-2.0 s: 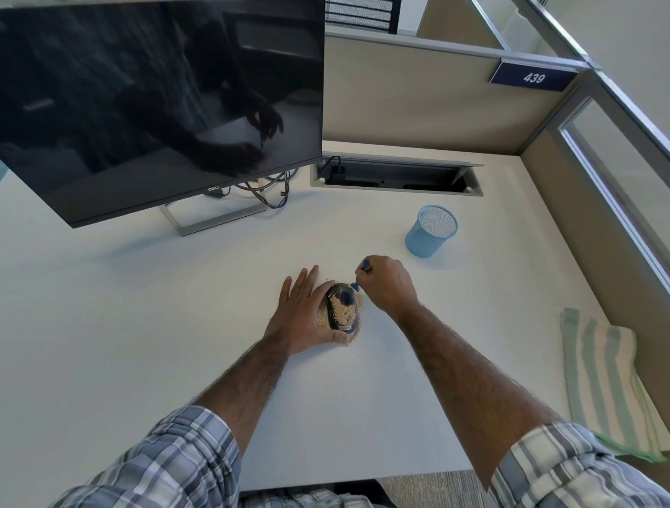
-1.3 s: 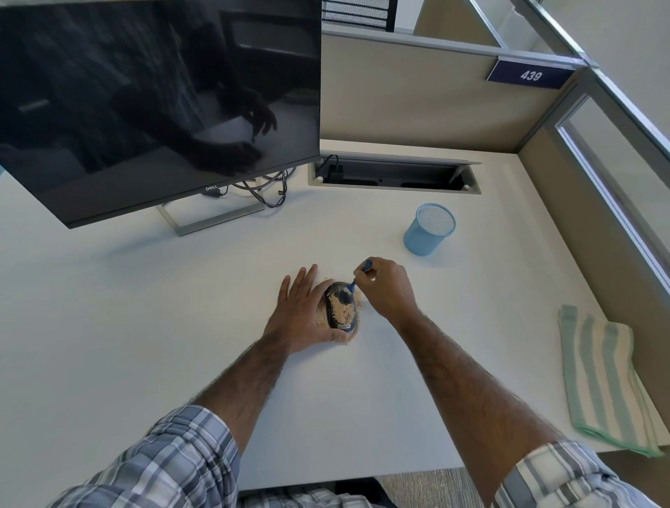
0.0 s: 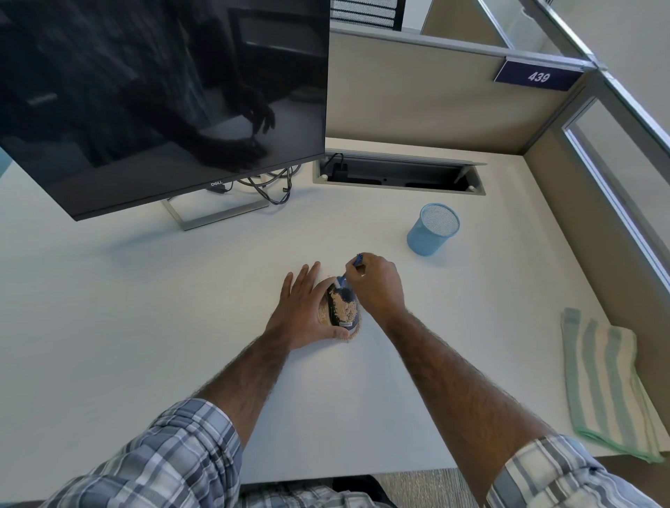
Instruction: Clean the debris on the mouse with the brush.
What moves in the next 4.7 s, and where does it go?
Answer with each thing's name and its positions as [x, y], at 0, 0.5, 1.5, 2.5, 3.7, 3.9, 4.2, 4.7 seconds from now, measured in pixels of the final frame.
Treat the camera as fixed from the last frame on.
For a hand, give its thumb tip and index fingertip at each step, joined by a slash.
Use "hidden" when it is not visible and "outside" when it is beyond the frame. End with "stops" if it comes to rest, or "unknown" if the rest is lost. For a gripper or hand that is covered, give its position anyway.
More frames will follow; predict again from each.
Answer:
small blue brush: [350, 271] [345, 274] [351, 275] [344, 280] [343, 283] [339, 287] [344, 283] [367, 293]
right hand: [353, 269]/[354, 279] [349, 273]/[352, 285] [354, 273]/[357, 285] [348, 277]/[349, 288] [346, 281]/[345, 289] [344, 285]/[344, 294] [350, 279]/[347, 285] [370, 290]/[365, 294]

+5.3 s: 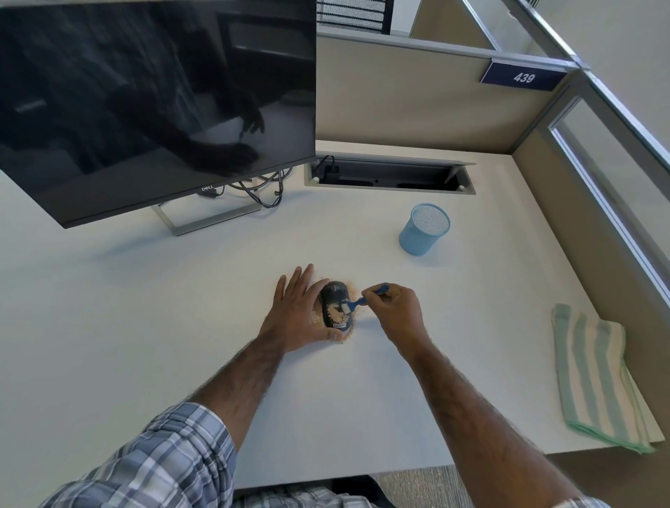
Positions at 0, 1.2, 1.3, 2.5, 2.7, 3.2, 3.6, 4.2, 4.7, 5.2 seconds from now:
small blue brush: [366, 299] [363, 287] [365, 289] [351, 274] [347, 277] [348, 272] [357, 280] [364, 296] [359, 309] [358, 311]
right hand: [372, 296]/[365, 297] [369, 285]/[365, 288] [371, 284]/[367, 288] [351, 272]/[346, 273] [349, 273]/[344, 275] [350, 272]/[345, 274] [359, 281]/[355, 283] [363, 295]/[360, 297] [361, 310]/[359, 310] [359, 313]/[355, 312]

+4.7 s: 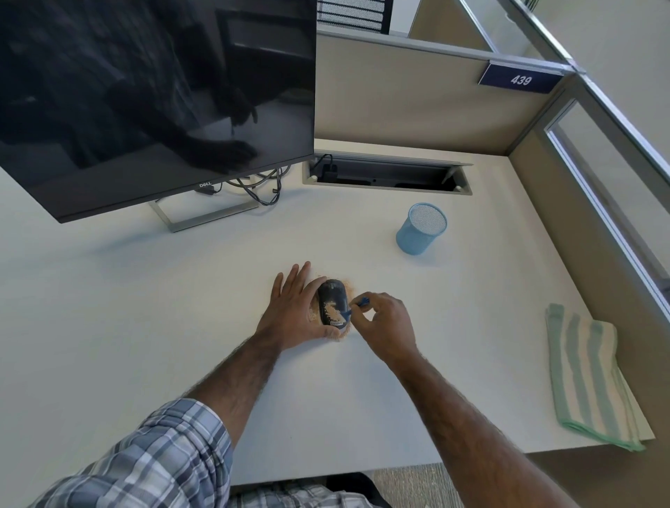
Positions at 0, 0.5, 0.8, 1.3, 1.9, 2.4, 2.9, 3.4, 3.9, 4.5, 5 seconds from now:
small blue brush: [356, 307] [356, 309] [354, 307] [366, 301] [362, 300] [366, 299] [350, 304] [343, 305] [340, 301] [352, 304] [355, 311]
left hand: [339, 331]/[323, 276] [339, 331]/[323, 275] [340, 331]/[323, 276] [339, 331]/[323, 276] [339, 330]/[322, 276] [339, 331]/[323, 276] [341, 331]/[323, 276] [341, 331]/[323, 276] [339, 330]/[322, 276] [341, 332]/[324, 276] [327, 293]/[312, 268]
right hand: [358, 308]/[356, 307] [356, 311]/[352, 309] [351, 311]/[347, 309] [363, 304]/[360, 305] [363, 302]/[360, 301] [362, 299]/[359, 299] [352, 304]/[347, 303] [345, 306]/[339, 304] [339, 303]/[335, 305] [351, 305]/[348, 304] [354, 314]/[349, 310]

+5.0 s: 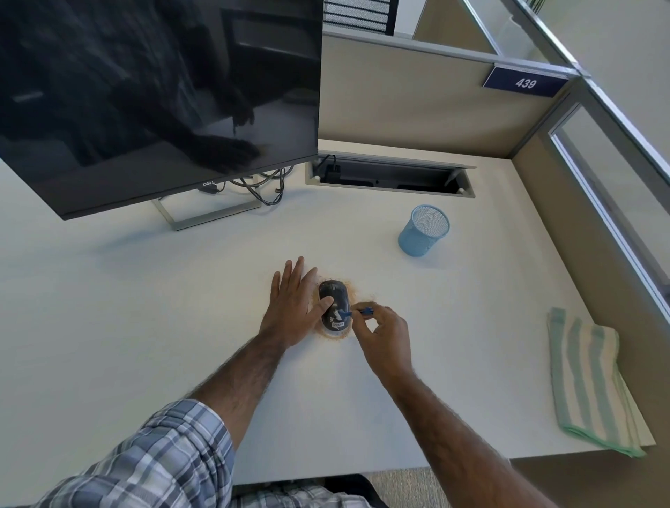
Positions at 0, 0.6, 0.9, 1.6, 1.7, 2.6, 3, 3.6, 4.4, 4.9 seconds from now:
small blue brush: [356, 312] [354, 317] [353, 318] [352, 321] [358, 310] [363, 307] [363, 303] [356, 300] [354, 288] [348, 282]
left hand: [328, 294]/[313, 269] [329, 296]/[311, 268] [328, 296]/[312, 270] [329, 296]/[312, 269] [328, 296]/[311, 270] [341, 316]/[316, 268] [343, 337]/[320, 275] [342, 331]/[323, 278] stops
right hand: [355, 316]/[350, 311] [351, 325]/[346, 317] [353, 324]/[349, 319] [355, 319]/[350, 316] [357, 315]/[351, 311] [362, 307]/[361, 308] [364, 305]/[360, 303] [362, 301]/[355, 298] [361, 289]/[354, 286] [352, 283]/[346, 282]

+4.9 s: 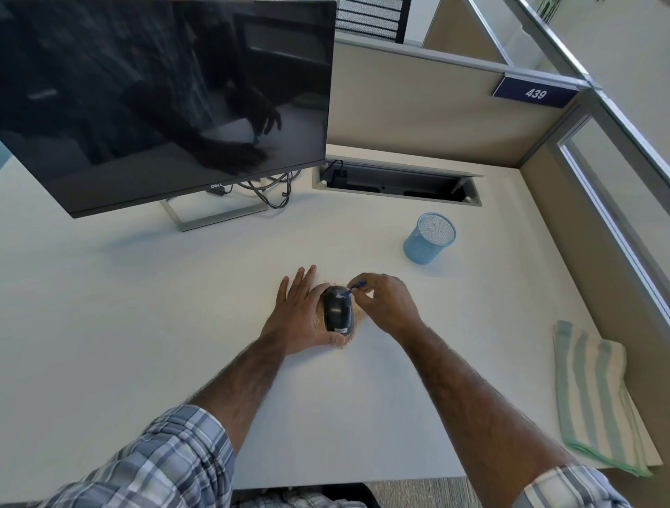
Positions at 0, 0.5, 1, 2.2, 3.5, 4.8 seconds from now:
small blue brush: [353, 288] [342, 284] [336, 283] [340, 279] [351, 277] [351, 280]
left hand: [345, 338]/[328, 284] [345, 337]/[327, 282] [345, 337]/[326, 281] [339, 314]/[313, 268] stops
right hand: [357, 290]/[350, 288] [345, 285]/[338, 283] [340, 282]/[333, 280] [345, 277]/[338, 278] [353, 279]/[346, 278] [355, 282]/[347, 281]

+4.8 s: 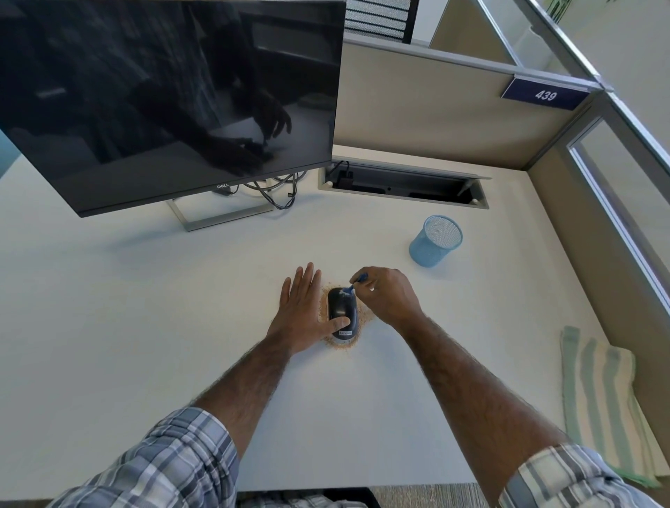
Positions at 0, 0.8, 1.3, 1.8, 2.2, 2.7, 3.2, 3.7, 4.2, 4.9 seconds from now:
small blue brush: [356, 283] [362, 285] [365, 287] [358, 281] [352, 281] [360, 280] [370, 278] [364, 286] [366, 313] [356, 325]
left hand: [345, 317]/[317, 270] [345, 317]/[316, 269] [351, 334]/[330, 276] [350, 339]/[332, 281] [349, 338]/[332, 282] [349, 338]/[332, 283] [349, 338]/[332, 282] [345, 320]/[328, 277] [337, 306]/[323, 273] [338, 307]/[324, 274]
right hand: [360, 284]/[353, 283] [364, 288]/[358, 287] [368, 288]/[360, 287] [362, 284]/[354, 281] [359, 281]/[352, 281] [363, 284]/[355, 282] [373, 281]/[365, 281] [369, 289]/[360, 288] [370, 315]/[362, 314] [357, 331]/[349, 325]

